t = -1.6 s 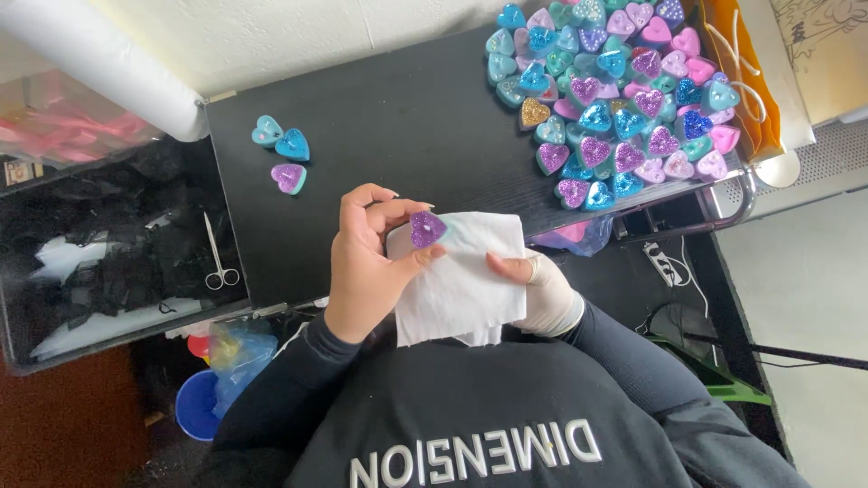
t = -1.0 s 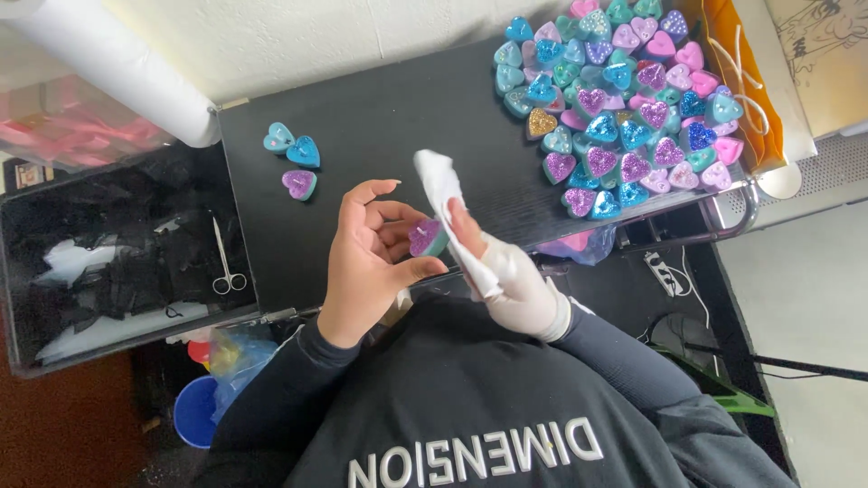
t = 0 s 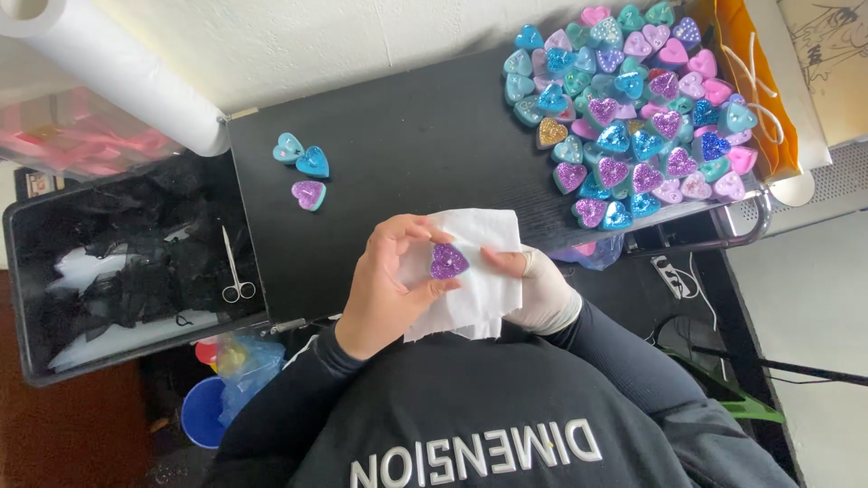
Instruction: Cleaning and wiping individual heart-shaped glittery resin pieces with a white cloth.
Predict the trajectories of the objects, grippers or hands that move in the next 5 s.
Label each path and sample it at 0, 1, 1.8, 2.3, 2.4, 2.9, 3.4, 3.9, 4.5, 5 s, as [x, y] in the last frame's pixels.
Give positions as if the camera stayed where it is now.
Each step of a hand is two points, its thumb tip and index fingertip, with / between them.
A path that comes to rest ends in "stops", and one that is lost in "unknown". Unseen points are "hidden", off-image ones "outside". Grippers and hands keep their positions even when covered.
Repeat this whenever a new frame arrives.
white cloth: [475, 278] [523, 297] [558, 302] [468, 283] [456, 277] [470, 267] [495, 285] [497, 296] [493, 299] [492, 254]
purple glitter heart: [449, 260] [303, 198] stops
purple glitter heart: [570, 176] [570, 176] [570, 169] [452, 269] [439, 268] [470, 277] [492, 276] [489, 277] [452, 244] [456, 233]
left hand: [458, 289]/[428, 232] [414, 204]/[389, 162] [551, 191]/[539, 159] [460, 289]/[430, 259] [455, 293]/[421, 260] [471, 301]/[452, 264] [487, 296]/[472, 256] [503, 312]/[486, 222] [474, 258]/[466, 220] [465, 245]/[453, 213]
right hand: [490, 250]/[456, 234] [546, 290]/[521, 262] [588, 297]/[558, 265] [473, 294]/[456, 239] [459, 299]/[446, 235] [474, 292]/[459, 249] [493, 284]/[488, 253] [503, 269]/[472, 252] [498, 286]/[479, 268] [509, 236]/[496, 206]

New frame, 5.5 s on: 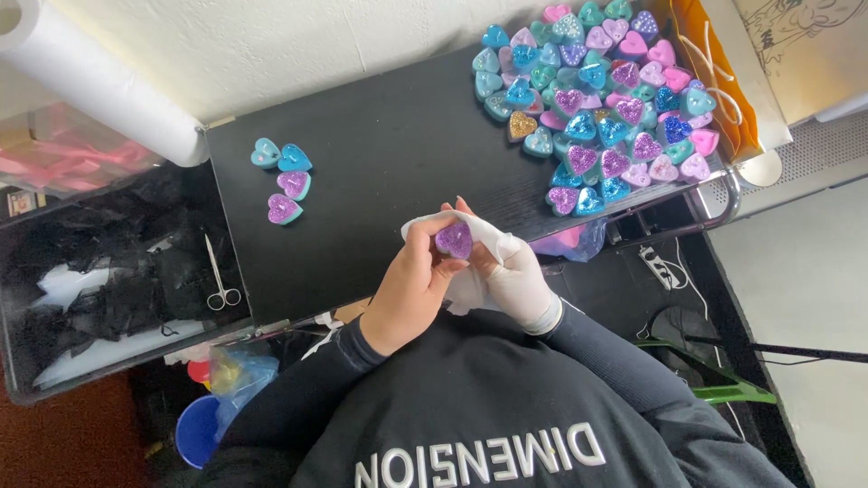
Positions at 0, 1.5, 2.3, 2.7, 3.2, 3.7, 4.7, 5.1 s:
white cloth: [472, 258] [459, 283] [479, 277] [494, 290] [512, 299] [518, 295] [472, 276] [456, 247]
purple glitter heart: [454, 240] [426, 253] [304, 259] [279, 234] stops
blue glitter heart: [519, 92] [519, 92] [519, 92] [519, 92] [517, 93] [522, 97] [464, 251] [439, 243]
left hand: [462, 260]/[449, 219] [455, 269]/[423, 230] [329, 262]/[297, 240] [339, 226]/[283, 196] [522, 110]/[507, 80] [537, 116]/[519, 86] [482, 269]/[453, 238] [464, 266]/[434, 227]
right hand: [472, 246]/[455, 209] [474, 256]/[450, 220] [509, 256]/[484, 221] [522, 273]/[501, 250] [542, 291]/[520, 265] [550, 282]/[524, 255] [485, 258]/[474, 244] [469, 263]/[463, 258]

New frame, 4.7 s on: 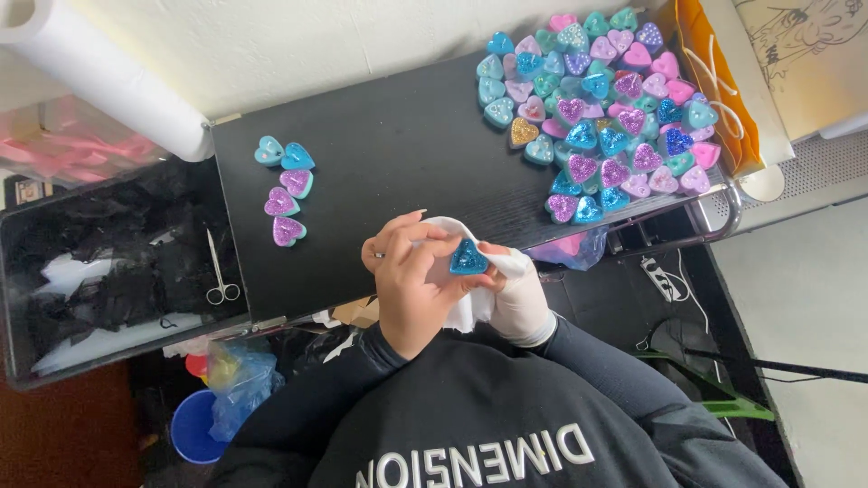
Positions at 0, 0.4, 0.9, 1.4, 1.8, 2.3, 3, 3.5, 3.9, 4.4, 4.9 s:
white cloth: [475, 282] [460, 253] [441, 279] [433, 294] [446, 284] [460, 281] [430, 225] [450, 273] [479, 254] [462, 238] [447, 255]
blue glitter heart: [468, 258] [443, 249] [425, 256] [429, 260] [439, 249] [434, 250] [416, 233] [400, 210] [414, 234] [423, 230] [405, 224]
left hand: [485, 276]/[457, 244] [467, 272]/[439, 233] [442, 282]/[425, 236] [440, 294]/[423, 237] [457, 283]/[448, 224] [447, 273]/[440, 221] [425, 247]/[423, 214] [388, 225]/[409, 194] [385, 241]/[431, 220] [432, 256]/[428, 215] [426, 245]/[404, 207]
right hand: [489, 265]/[478, 250] [472, 269]/[466, 264] [464, 267]/[417, 232] [459, 262]/[424, 247] [461, 243]/[428, 237] [459, 234]/[436, 235] [442, 259]/[449, 189] [469, 269]/[452, 224] [508, 209]/[497, 204] [491, 200]/[458, 194] [460, 259]/[471, 253]

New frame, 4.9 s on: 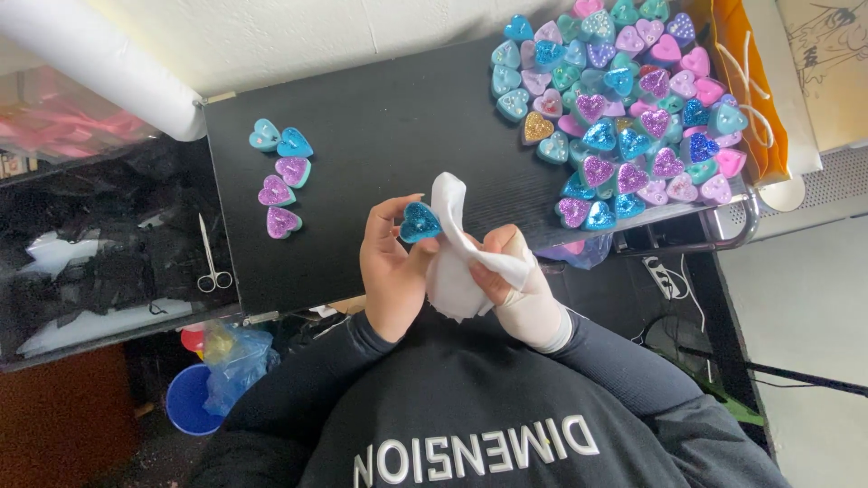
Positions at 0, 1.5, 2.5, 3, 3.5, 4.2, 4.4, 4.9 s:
white cloth: [461, 258] [467, 251] [472, 261] [496, 282] [505, 280] [510, 268] [511, 252] [476, 251]
blue glitter heart: [419, 224] [432, 239] [281, 243] stops
pale teal heart with silver flakes: [513, 104] [513, 104] [513, 104] [513, 104] [533, 101] [492, 168] [482, 206] [458, 244]
left hand: [442, 250]/[419, 206] [453, 265]/[433, 214] [314, 246]/[237, 223] [509, 150]/[516, 102] [516, 125]/[530, 88] [491, 189]/[495, 155] [493, 229]/[477, 191] [480, 277]/[451, 231]
right hand: [475, 264]/[487, 257] [471, 244]/[454, 216] [496, 252]/[480, 228] [524, 273]/[513, 254] [533, 272]/[521, 256] [539, 259]/[526, 241] [537, 244]/[523, 225] [474, 250]/[456, 214]

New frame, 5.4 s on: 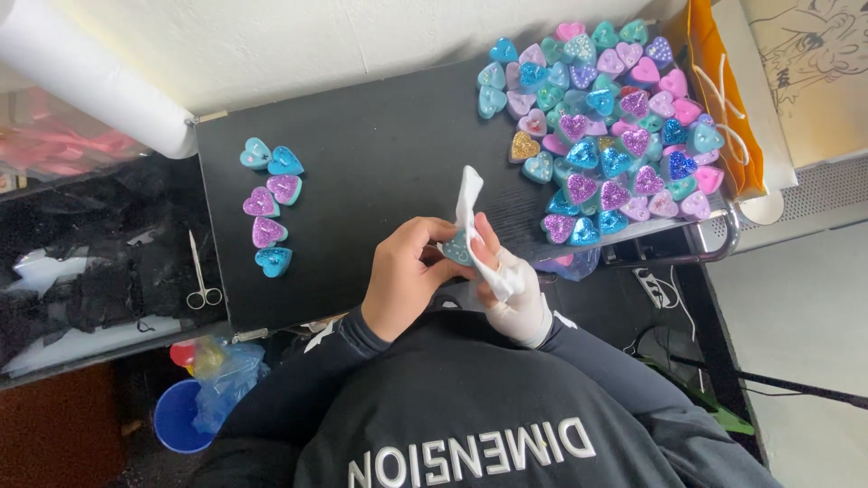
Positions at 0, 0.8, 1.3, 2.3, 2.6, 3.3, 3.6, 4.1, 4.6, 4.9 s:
white cloth: [475, 236] [478, 238] [476, 292] [470, 283] [466, 294] [462, 302] [462, 302] [454, 305] [477, 304] [484, 311]
pale teal heart with silver flakes: [456, 248] [452, 249] [475, 279] [463, 286] [455, 279] [438, 284] [436, 279] [381, 257] [316, 216] [313, 218]
left hand: [469, 265]/[455, 235] [465, 266]/[452, 243] [478, 293]/[461, 254] [469, 306]/[469, 269] [467, 303]/[467, 267] [459, 304]/[447, 262] [449, 316]/[440, 252] [394, 275]/[379, 238] [338, 233]/[315, 192] [501, 218]/[501, 191]
right hand: [473, 269]/[468, 231] [476, 270]/[464, 241] [490, 296]/[466, 257] [492, 266]/[450, 244] [478, 272]/[444, 253] [458, 274]/[446, 263] [461, 275]/[443, 263] [459, 285]/[446, 277] [488, 285]/[476, 274] [493, 293]/[482, 279]

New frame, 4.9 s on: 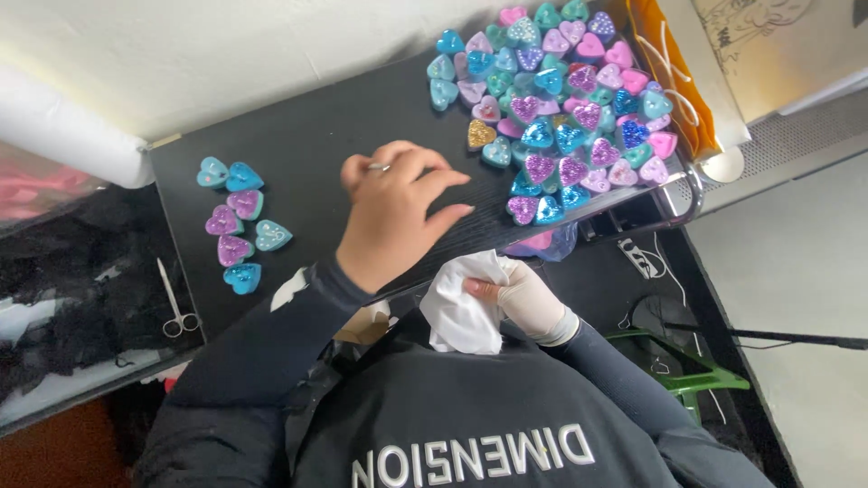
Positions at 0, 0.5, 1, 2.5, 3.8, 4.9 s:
white cloth: [461, 304] [482, 293] [480, 290] [462, 247] [443, 260] [449, 246]
purple glitter heart: [540, 168] [540, 168] [533, 152] [416, 233] [416, 243] [416, 228]
left hand: [461, 209]/[457, 182] [547, 185]/[532, 148] [535, 175]/[518, 139] [438, 255]/[410, 220] [429, 270]/[421, 212] [434, 245]/[404, 220]
right hand: [468, 285]/[456, 272] [490, 276]/[479, 264] [489, 270]/[477, 257] [464, 250]/[458, 232] [451, 246]/[430, 221] [449, 256]/[447, 191]

